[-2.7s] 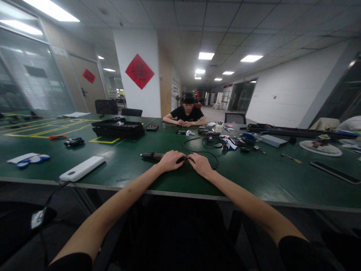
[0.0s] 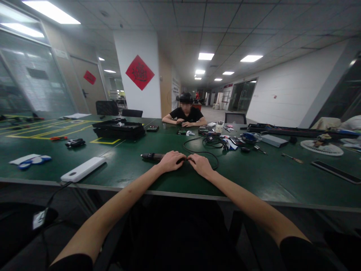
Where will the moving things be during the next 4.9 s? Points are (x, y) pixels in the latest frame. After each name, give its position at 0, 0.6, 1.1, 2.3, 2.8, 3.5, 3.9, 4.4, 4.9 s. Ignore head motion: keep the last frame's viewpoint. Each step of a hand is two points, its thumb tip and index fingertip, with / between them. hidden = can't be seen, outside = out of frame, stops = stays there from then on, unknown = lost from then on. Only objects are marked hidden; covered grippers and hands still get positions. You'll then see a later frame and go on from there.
black corded electric screwdriver: (162, 158) (163, 158) (163, 158) (163, 158) (162, 158) (163, 158) (163, 158) (163, 157) (134, 149)
left hand: (184, 162)/(186, 159) (184, 162)/(186, 158) (185, 161)/(185, 158) (185, 161)/(185, 158) (184, 161)/(185, 159) (185, 162)/(185, 159) (185, 162)/(186, 159) (185, 161)/(187, 161) (155, 146)/(157, 147)

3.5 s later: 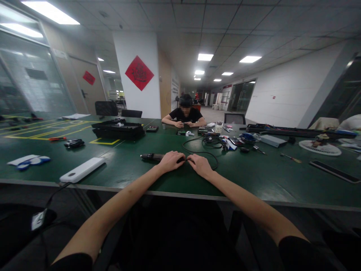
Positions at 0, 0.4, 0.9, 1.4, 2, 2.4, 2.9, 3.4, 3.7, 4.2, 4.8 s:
black corded electric screwdriver: (162, 158) (162, 158) (162, 158) (133, 149) (124, 150) (137, 150) (164, 154) (161, 159) stops
left hand: (184, 162)/(185, 159) (185, 162)/(185, 159) (185, 161)/(186, 161) (155, 146)/(157, 147) (144, 150)/(142, 144) (150, 153)/(156, 146) (180, 161)/(184, 155) (183, 158)/(185, 157) (183, 162)/(184, 161) stops

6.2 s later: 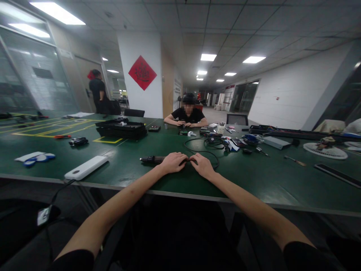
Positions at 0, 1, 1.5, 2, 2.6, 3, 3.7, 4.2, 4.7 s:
left hand: (186, 163)/(187, 160) (187, 164)/(188, 160) (186, 163)/(191, 160) (187, 163)/(192, 158) (187, 163)/(194, 155) stops

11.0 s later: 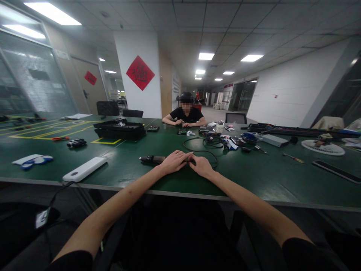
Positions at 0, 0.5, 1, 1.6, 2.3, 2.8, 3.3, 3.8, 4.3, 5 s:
black corded electric screwdriver: (162, 160) (162, 160) (162, 160) (162, 160) (128, 148) (120, 152) (121, 152) (147, 154) (147, 154) (164, 155)
left hand: (186, 163)/(193, 153) (186, 163)/(194, 154) (186, 164)/(194, 154) (188, 164)/(188, 159) (150, 141)/(150, 141) (144, 141)/(145, 140) (159, 145)/(160, 148) (185, 158)/(185, 161) (182, 157)/(180, 161) (178, 152)/(178, 153)
right hand: (190, 162)/(190, 160) (190, 162)/(190, 159) (190, 162)/(190, 160) (190, 162)/(189, 161) (192, 159)/(190, 155) (192, 160)/(189, 156) (192, 160)/(189, 158) (189, 162)/(186, 158) (186, 164)/(185, 164) (206, 152)/(207, 156)

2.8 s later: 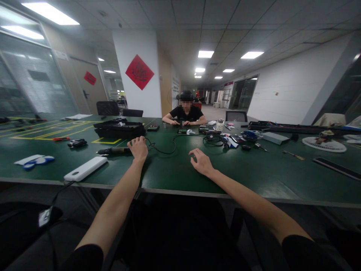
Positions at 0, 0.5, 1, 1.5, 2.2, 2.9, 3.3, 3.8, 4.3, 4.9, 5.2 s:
black corded electric screwdriver: (120, 151) (121, 151) (147, 153) (147, 152) (164, 154) stops
left hand: (145, 140)/(145, 139) (159, 144)/(160, 147) (185, 157)/(186, 160) (182, 155)/(180, 159) (178, 151)/(178, 152) (185, 159)/(188, 154) (179, 156)/(173, 162) (177, 156)/(171, 162) (182, 154)/(183, 144) (178, 156)/(172, 161) (184, 160)/(182, 161)
right hand: (193, 158)/(189, 155) (192, 158)/(189, 156) (190, 160)/(187, 156) (186, 163)/(185, 163) (206, 150)/(207, 154) (192, 158)/(192, 159) stops

